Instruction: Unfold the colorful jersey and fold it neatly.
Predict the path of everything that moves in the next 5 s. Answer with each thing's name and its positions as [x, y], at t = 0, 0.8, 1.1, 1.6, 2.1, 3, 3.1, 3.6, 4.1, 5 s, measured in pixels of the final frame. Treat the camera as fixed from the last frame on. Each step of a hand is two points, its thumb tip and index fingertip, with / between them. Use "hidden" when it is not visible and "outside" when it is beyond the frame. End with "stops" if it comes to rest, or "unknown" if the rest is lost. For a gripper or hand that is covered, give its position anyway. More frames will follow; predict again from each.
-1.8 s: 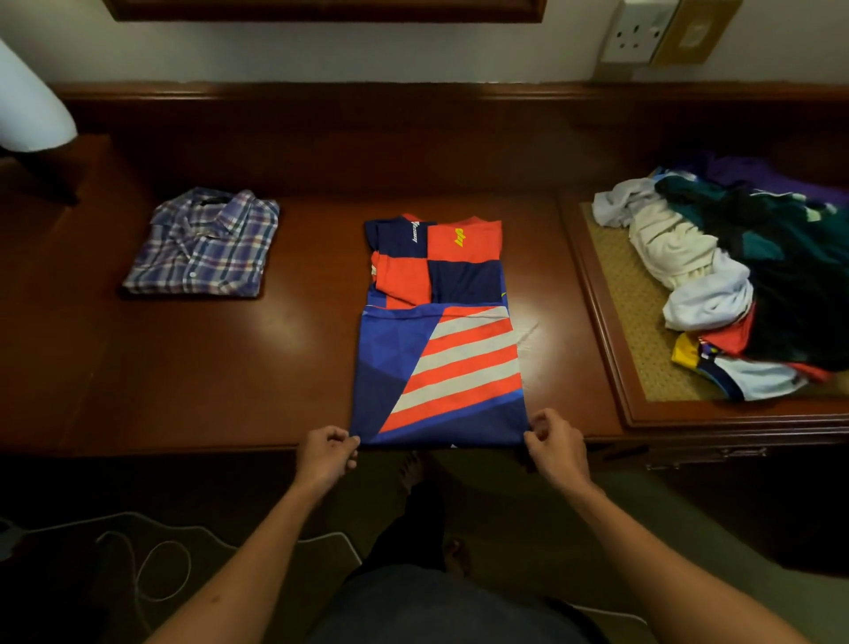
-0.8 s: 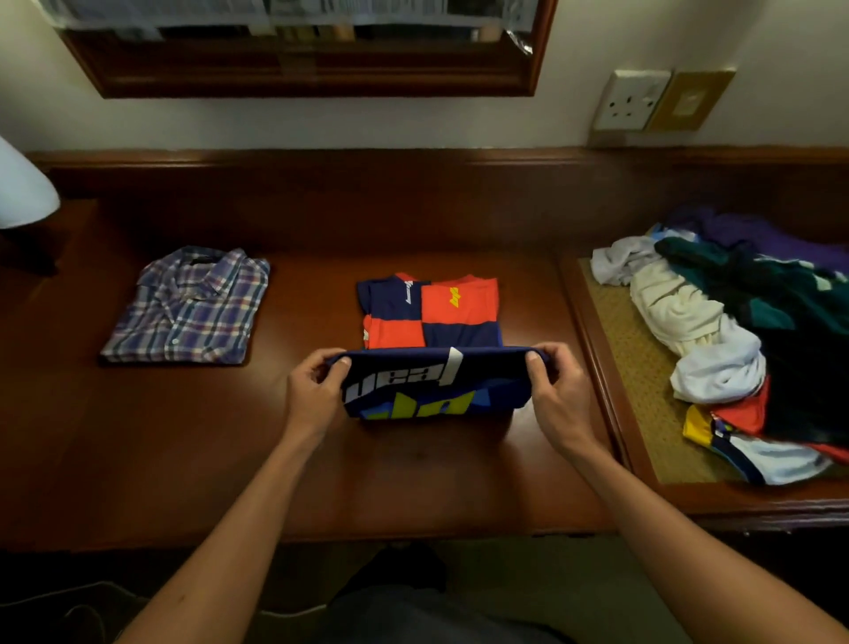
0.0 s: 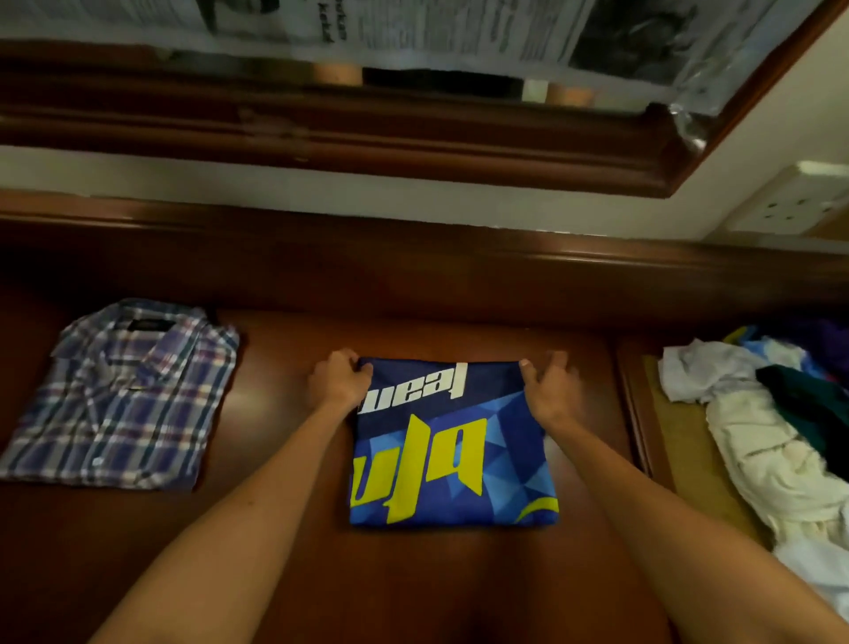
colorful jersey: [451, 442] [461, 455] [433, 473] [438, 493] [453, 498] [455, 484] [454, 485] [458, 485] [456, 481] outside
left hand: [368, 362]/[361, 369] [359, 532]/[353, 536] [329, 514]/[336, 519] [348, 488]/[365, 492] [361, 456]/[353, 453] [376, 505]/[349, 499] [374, 505]/[344, 497] [370, 429]/[370, 428] [366, 441]/[349, 420] outside/[376, 578]
right hand: [527, 362]/[548, 363] [379, 462]/[379, 447] [370, 464]/[373, 459] [515, 480]/[527, 470] [531, 443]/[545, 432] [530, 509]/[546, 504] [536, 514]/[551, 515] [543, 448]/[540, 453] [536, 444]/[545, 442] outside/[561, 606]

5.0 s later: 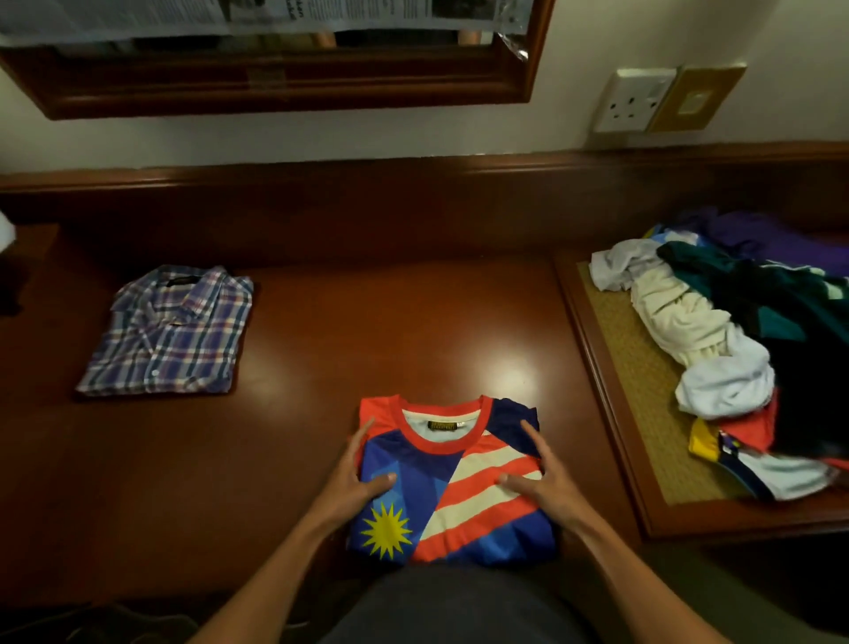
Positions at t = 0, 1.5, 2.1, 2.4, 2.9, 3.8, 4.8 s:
colorful jersey: [450, 481] [184, 324] [213, 334] [215, 333] [207, 335] [179, 331] hidden
left hand: [396, 479]/[375, 429] [117, 330]/[108, 283] [137, 356]/[132, 330] [128, 352]/[122, 345] [152, 342]/[136, 314] [157, 361]/[159, 339] [600, 368]/[591, 344]
right hand: [496, 481]/[517, 427] [178, 322]/[232, 282] [235, 340]/[267, 331] [243, 334]/[274, 318] [203, 341]/[254, 311] [176, 367]/[219, 348] [695, 394]/[704, 374]

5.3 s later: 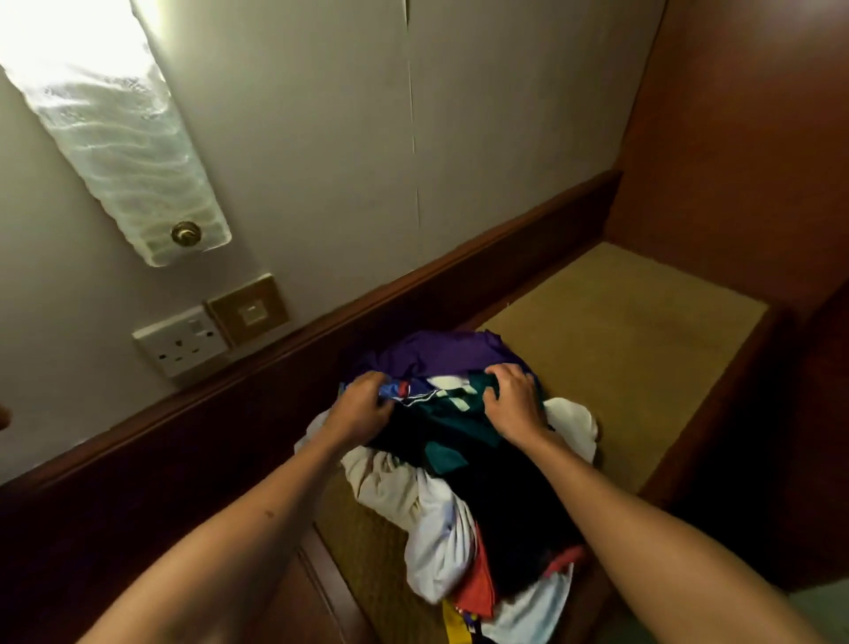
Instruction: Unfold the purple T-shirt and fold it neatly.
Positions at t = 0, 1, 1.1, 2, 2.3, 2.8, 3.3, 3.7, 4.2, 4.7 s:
purple T-shirt: [438, 356] [384, 357] [361, 379] outside outside outside outside outside outside outside
left hand: [387, 403]/[386, 388] [306, 401]/[323, 369] [255, 443]/[269, 405] outside outside outside outside outside outside outside
right hand: [489, 389]/[488, 371] [379, 373]/[375, 368] [341, 409]/[335, 405] outside outside outside outside outside outside outside

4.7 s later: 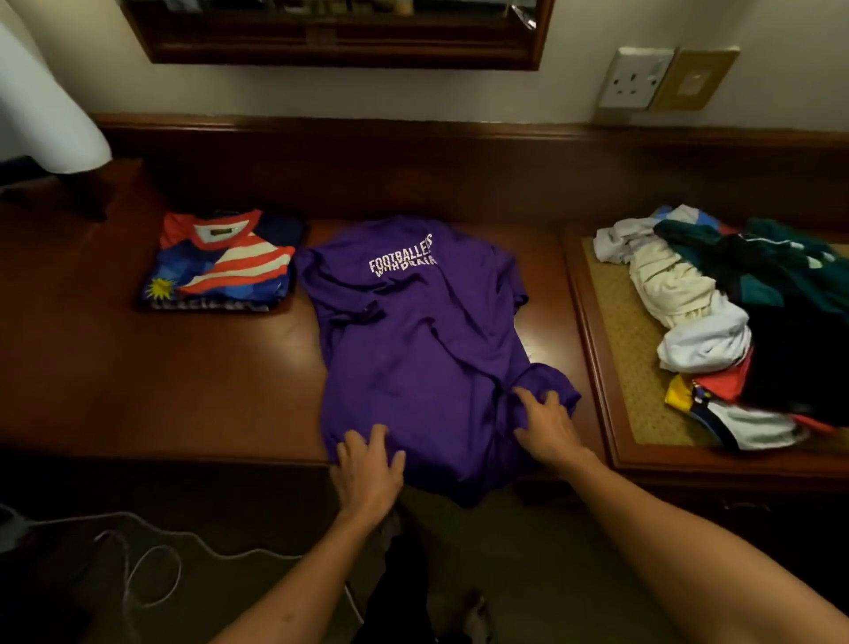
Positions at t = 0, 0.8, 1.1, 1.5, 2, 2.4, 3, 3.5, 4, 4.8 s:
purple T-shirt: [418, 359] [415, 390] [418, 389] [428, 399] [430, 369] [424, 365] [385, 325] [353, 307] [355, 313] [411, 349]
left hand: [399, 450]/[383, 432] [331, 504]/[322, 500] [339, 490]/[332, 483] [296, 522]/[272, 523] [333, 455]/[311, 436] [330, 349]/[322, 347] [288, 292]/[281, 299] [237, 250]/[233, 256] [223, 259]/[217, 251] [421, 330]/[426, 301]
right hand: [517, 430]/[517, 395] [586, 485]/[593, 468] [507, 467]/[525, 467] [582, 476]/[595, 489] [526, 439]/[534, 429] [490, 356]/[494, 348] [335, 264]/[332, 262] [309, 250]/[312, 245] [306, 245]/[313, 242] [544, 322]/[559, 329]

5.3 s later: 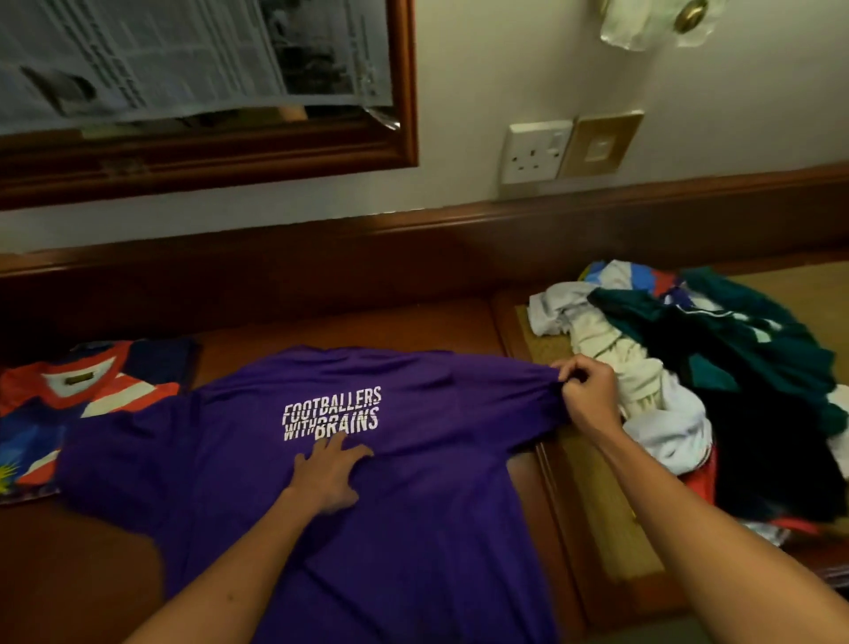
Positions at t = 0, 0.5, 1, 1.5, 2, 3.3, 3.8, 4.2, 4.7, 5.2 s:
purple T-shirt: [352, 491] [389, 457] [405, 424] [410, 418] [381, 485] [359, 463] [359, 483] [355, 495] [354, 507] [397, 460]
left hand: [354, 498]/[369, 451] [481, 365]/[485, 364] [542, 359]/[535, 357] [573, 356]/[570, 341] [335, 405]/[333, 385] [269, 437]/[258, 408] [298, 497]/[286, 461] [272, 532]/[261, 485] [320, 496]/[309, 471] [511, 355]/[513, 350]
right hand: [568, 391]/[559, 383] [564, 426]/[574, 443] [579, 433]/[580, 404] [556, 491]/[567, 464] [454, 412]/[454, 393] [441, 406]/[456, 376] [435, 467]/[444, 430] [472, 511]/[481, 477] [530, 518]/[538, 495] [565, 425]/[562, 450]

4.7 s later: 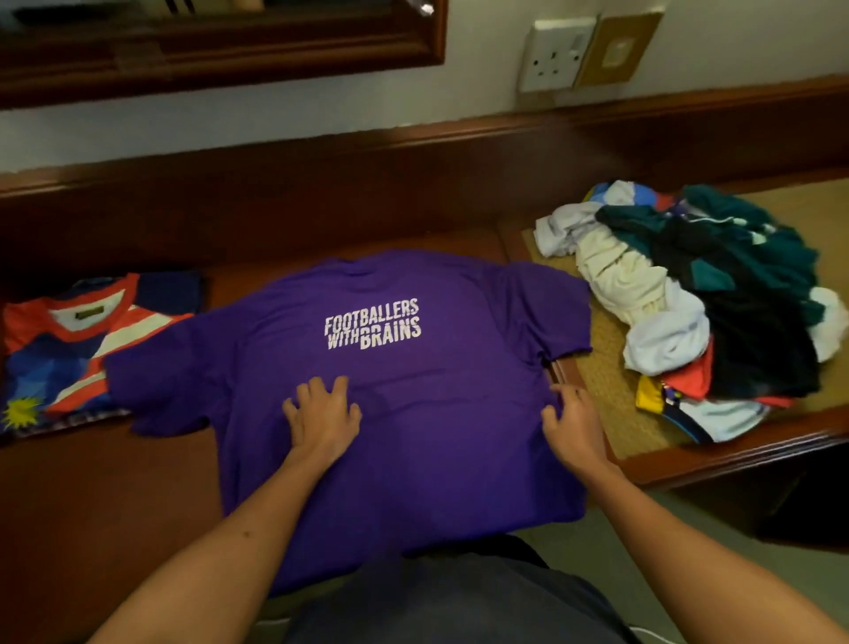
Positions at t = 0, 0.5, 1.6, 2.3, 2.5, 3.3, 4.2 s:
purple T-shirt: [387, 412] [428, 366] [485, 335] [477, 333] [440, 319] [420, 341] [423, 344]
left hand: [354, 405]/[339, 386] [526, 269]/[527, 267] [565, 240]/[583, 250] [589, 247]/[598, 243] [542, 255]/[548, 240] [544, 347]/[536, 327] [551, 304]/[522, 255]
right hand: [549, 412]/[554, 394] [577, 331]/[576, 352] [582, 336]/[586, 324] [592, 334]/[602, 327] [588, 319]/[599, 310] [567, 339]/[566, 332] [548, 289]/[565, 254]

